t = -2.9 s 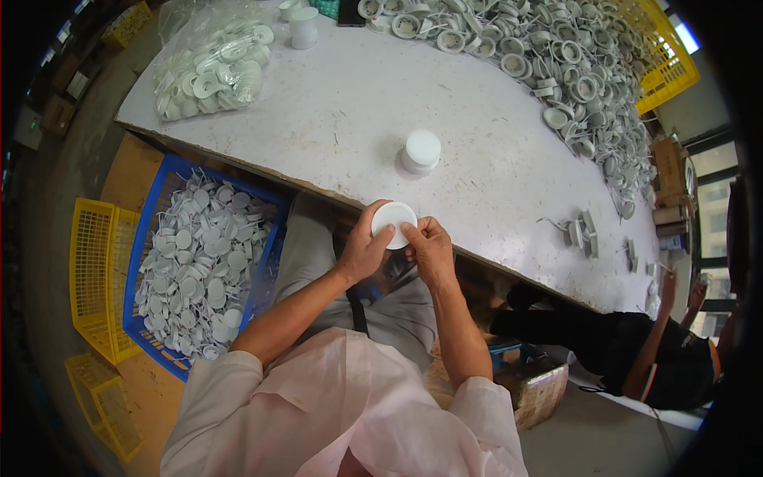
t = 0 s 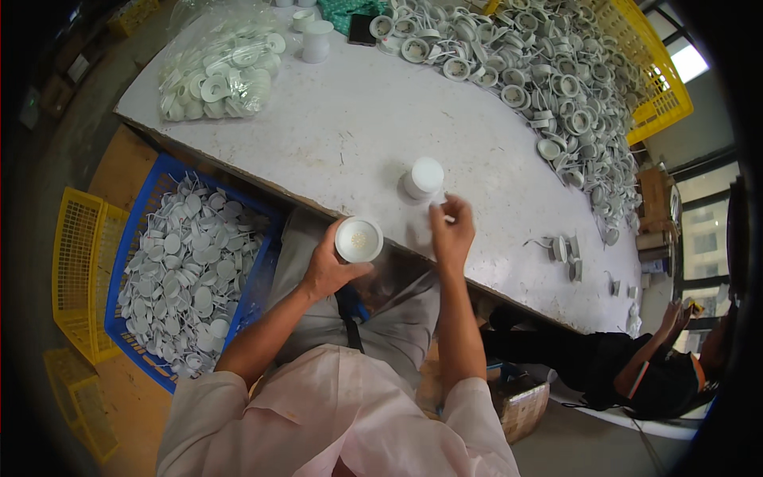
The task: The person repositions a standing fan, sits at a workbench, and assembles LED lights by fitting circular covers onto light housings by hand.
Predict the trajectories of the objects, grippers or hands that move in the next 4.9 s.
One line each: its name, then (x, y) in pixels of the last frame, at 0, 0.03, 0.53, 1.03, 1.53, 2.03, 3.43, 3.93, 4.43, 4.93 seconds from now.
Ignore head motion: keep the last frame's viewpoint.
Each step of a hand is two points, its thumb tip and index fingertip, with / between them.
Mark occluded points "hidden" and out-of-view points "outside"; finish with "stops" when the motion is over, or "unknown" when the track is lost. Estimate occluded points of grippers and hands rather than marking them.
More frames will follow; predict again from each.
round white light housing: (358, 240) (363, 243) (364, 252) (371, 251) (391, 247) (393, 249) (397, 257) (400, 261) (296, 231) hidden
white circular cover: (427, 173) (427, 173) (432, 178) (451, 204) (415, 246) (395, 248) (400, 256) (402, 259) (297, 230) hidden
left hand: (372, 269)/(356, 222) (374, 270)/(357, 223) (375, 278)/(359, 234) (381, 277)/(365, 232) (398, 274)/(391, 229) (394, 256)/(389, 230) (390, 257)/(396, 240) (393, 259)/(399, 243) (301, 236)/(289, 214) (182, 258)/(177, 257)
right hand: (427, 213)/(440, 205) (440, 196)/(451, 197) (445, 178)/(444, 194) (458, 211)/(455, 211) (429, 263)/(430, 248) (405, 279)/(401, 259) (406, 281)/(403, 270) (409, 284)/(406, 273) (497, 268)/(522, 258) (538, 269)/(569, 275)

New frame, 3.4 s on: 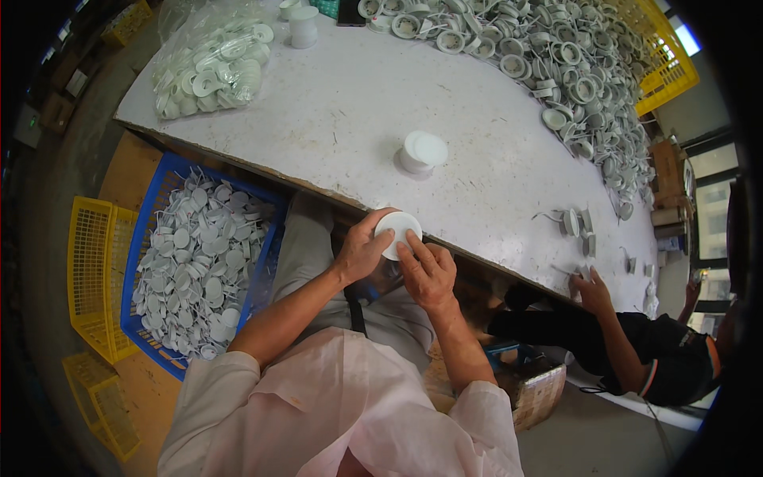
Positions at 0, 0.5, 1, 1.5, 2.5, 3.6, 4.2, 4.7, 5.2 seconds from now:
round white light housing: (397, 234) (401, 237) (296, 214) hidden hidden hidden hidden hidden hidden
white circular cover: (398, 231) (402, 235) (297, 212) hidden hidden hidden hidden hidden hidden
round white light housing: hidden (568, 246) (568, 246) (566, 247) (444, 213) (371, 215) (373, 222) (375, 222) (386, 221)
white circular cover: hidden hidden hidden hidden (425, 146) (429, 149) (436, 153) (453, 174) (440, 209)
left hand: (390, 233)/(396, 215) (393, 236)/(400, 219) (301, 219)/(289, 197) (191, 251)/(187, 250) (408, 250)/(404, 194) (382, 245)/(371, 192) (382, 251)/(372, 203) (384, 250)/(372, 203) (393, 250)/(385, 202)
right hand: (408, 258)/(402, 246) (411, 261)/(406, 250) (505, 242)/(530, 231) (550, 244)/(583, 250) (428, 231)/(480, 193) (442, 149)/(447, 164) (450, 150)/(445, 162) (460, 184)/(458, 181) (446, 223)/(446, 216)

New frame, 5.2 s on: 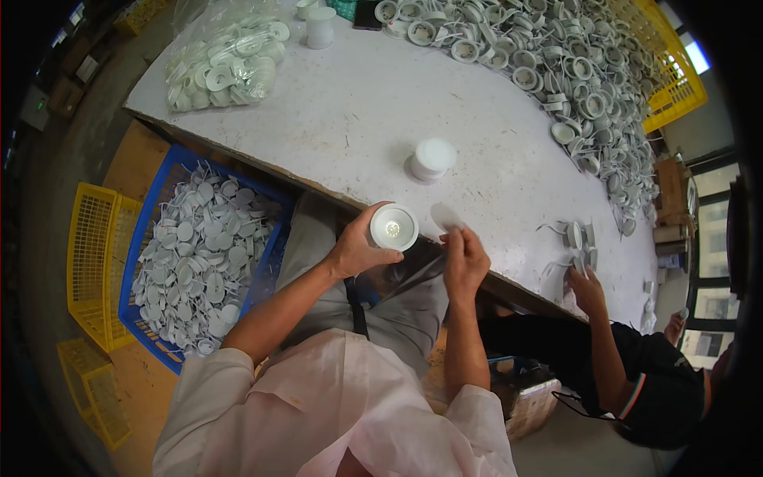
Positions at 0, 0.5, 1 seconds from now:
white circular cover: (447, 218) (397, 227) (397, 230)
left hand: (399, 256)/(394, 208) (400, 245)/(396, 209) (395, 236)/(397, 210)
right hand: (453, 233)/(453, 225) (412, 260)/(407, 239) (409, 262)/(403, 238)

